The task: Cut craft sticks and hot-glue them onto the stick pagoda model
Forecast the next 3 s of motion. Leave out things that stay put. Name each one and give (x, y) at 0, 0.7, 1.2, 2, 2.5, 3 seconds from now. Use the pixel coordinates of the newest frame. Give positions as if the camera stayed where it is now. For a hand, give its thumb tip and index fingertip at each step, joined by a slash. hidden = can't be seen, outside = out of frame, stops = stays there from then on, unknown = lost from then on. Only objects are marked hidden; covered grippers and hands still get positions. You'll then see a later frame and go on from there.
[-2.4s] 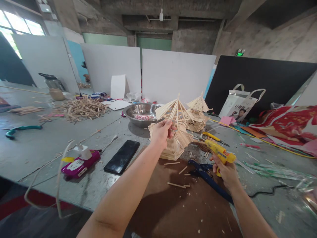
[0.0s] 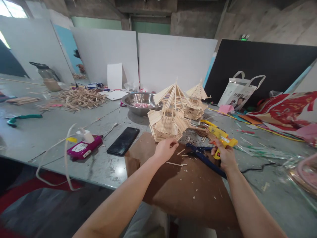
yellow hot glue gun: (221, 137) (211, 141) (214, 139) (208, 141) (211, 140) (212, 139)
thin wooden craft stick: hidden (173, 147) (173, 148) (192, 152) (187, 142) (168, 114)
left hand: (178, 146)/(177, 147) (169, 147)/(167, 148) (168, 149)/(166, 150) (188, 156)/(183, 160) (183, 147)/(182, 151) (171, 112)/(172, 117)
right hand: (217, 141)/(214, 142) (209, 145)/(205, 145) (212, 143)/(207, 144) (207, 146)/(202, 147) (211, 144)/(205, 145) (212, 145)/(207, 145)

